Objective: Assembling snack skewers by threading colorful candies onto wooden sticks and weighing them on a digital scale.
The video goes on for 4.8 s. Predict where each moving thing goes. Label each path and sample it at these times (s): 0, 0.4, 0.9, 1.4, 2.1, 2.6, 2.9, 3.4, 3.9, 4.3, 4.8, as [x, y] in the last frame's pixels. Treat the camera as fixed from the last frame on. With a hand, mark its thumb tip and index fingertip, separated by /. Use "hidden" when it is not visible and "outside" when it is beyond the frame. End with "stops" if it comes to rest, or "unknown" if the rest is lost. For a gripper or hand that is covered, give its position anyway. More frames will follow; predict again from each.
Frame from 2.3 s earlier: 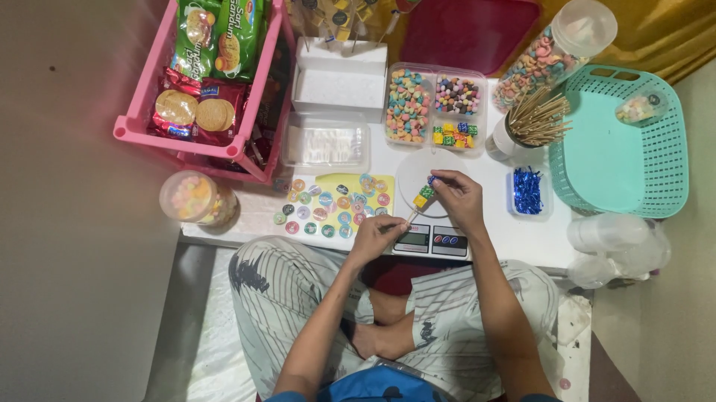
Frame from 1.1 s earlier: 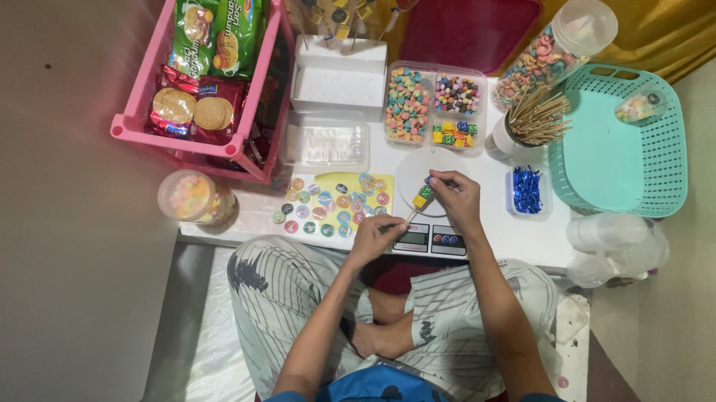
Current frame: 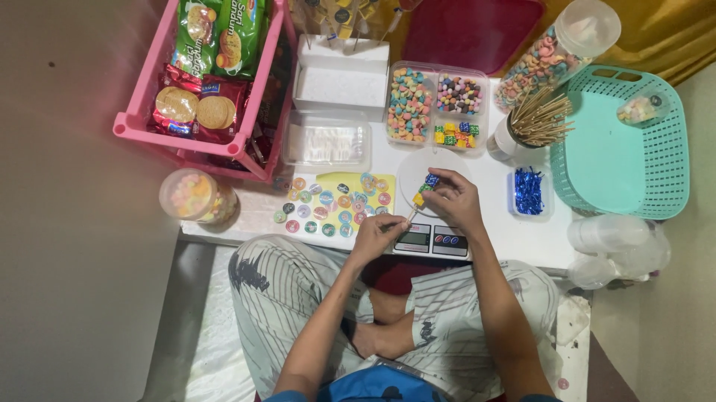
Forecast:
left hand: [407, 227]/[408, 223] [407, 228]/[408, 223] [407, 228]/[408, 223] [408, 225]/[407, 220] [415, 222]/[413, 217] [416, 202]/[417, 193] [421, 192]/[422, 176] [422, 194]/[418, 173] stops
right hand: [420, 195]/[431, 171] [413, 206]/[427, 168] [414, 202]/[428, 167] [424, 197]/[435, 191] [414, 211]/[416, 213] [425, 213]/[430, 217] [422, 214]/[428, 220] [428, 189]/[426, 177] [425, 189]/[423, 175] [425, 188]/[423, 176] [437, 184]/[434, 179]

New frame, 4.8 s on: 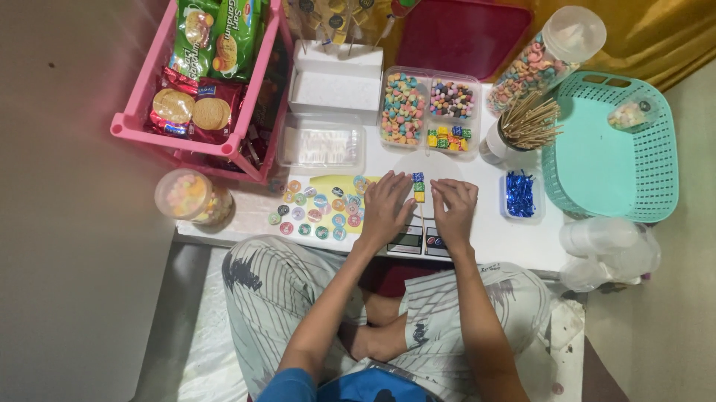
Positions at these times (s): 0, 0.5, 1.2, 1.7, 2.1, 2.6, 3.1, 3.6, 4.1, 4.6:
left hand: [416, 199]/[413, 178] [337, 146]/[337, 138] [325, 144]/[327, 136] [325, 131]/[321, 130] [327, 135]/[322, 133] [331, 153]/[326, 157] [329, 147]/[326, 153] [328, 148]/[323, 153] [336, 143]/[333, 141] [339, 141]/[339, 144]
right hand: [433, 188]/[430, 182] [447, 187]/[448, 182] stops

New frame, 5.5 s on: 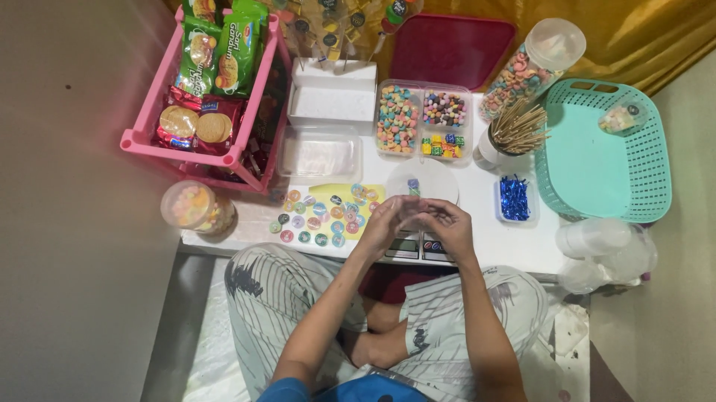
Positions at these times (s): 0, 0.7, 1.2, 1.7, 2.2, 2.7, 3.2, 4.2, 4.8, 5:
small clear plastic bag: [409, 210] [407, 208] [404, 209] [408, 213] [399, 213] [403, 214] [405, 213] [395, 209] [387, 215] [386, 210]
left hand: [399, 196]/[418, 197] [393, 196]/[396, 190] [394, 197]/[392, 194] [412, 211]/[409, 207] [399, 199]/[397, 201] [398, 199]/[397, 202] [408, 206]/[404, 204] [381, 189]/[377, 193] [357, 185]/[372, 171] [356, 182]/[369, 168]
right hand: [415, 217]/[422, 200] [418, 220]/[422, 205] [415, 220]/[418, 216] [416, 216]/[418, 213] [421, 220]/[421, 202] [432, 213]/[421, 209] [418, 217]/[440, 199] [412, 214]/[417, 214] [404, 227]/[402, 225] [405, 228]/[403, 225]

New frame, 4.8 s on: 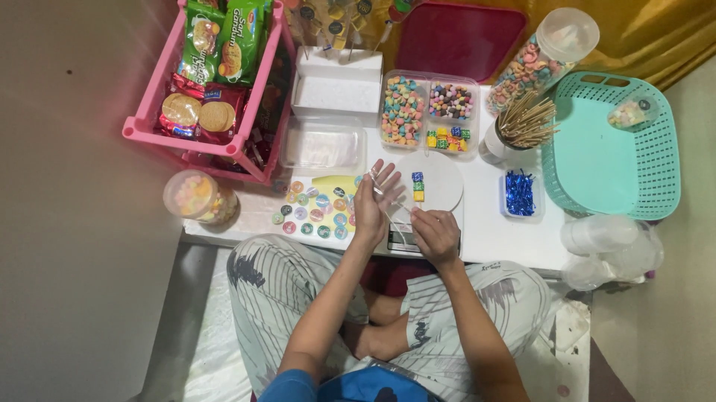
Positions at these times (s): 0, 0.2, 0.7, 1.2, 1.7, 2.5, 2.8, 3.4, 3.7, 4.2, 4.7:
left hand: [365, 175]/[380, 161] [364, 173]/[377, 158] [360, 173]/[377, 159] [387, 184]/[391, 170] [396, 186]/[396, 174] [364, 177]/[371, 168] [360, 179]/[367, 169] [364, 177]/[368, 168] [377, 178]/[384, 167] [357, 173]/[358, 155] [375, 176]/[384, 168]
right hand: [411, 219]/[410, 217] [412, 220]/[410, 217] [411, 217]/[410, 218] [408, 216]/[406, 215] [415, 212]/[413, 212] [407, 219]/[417, 226] [400, 231]/[400, 212] [399, 222]/[394, 219] [400, 216]/[393, 206] [396, 222]/[394, 217] [392, 224]/[395, 217]

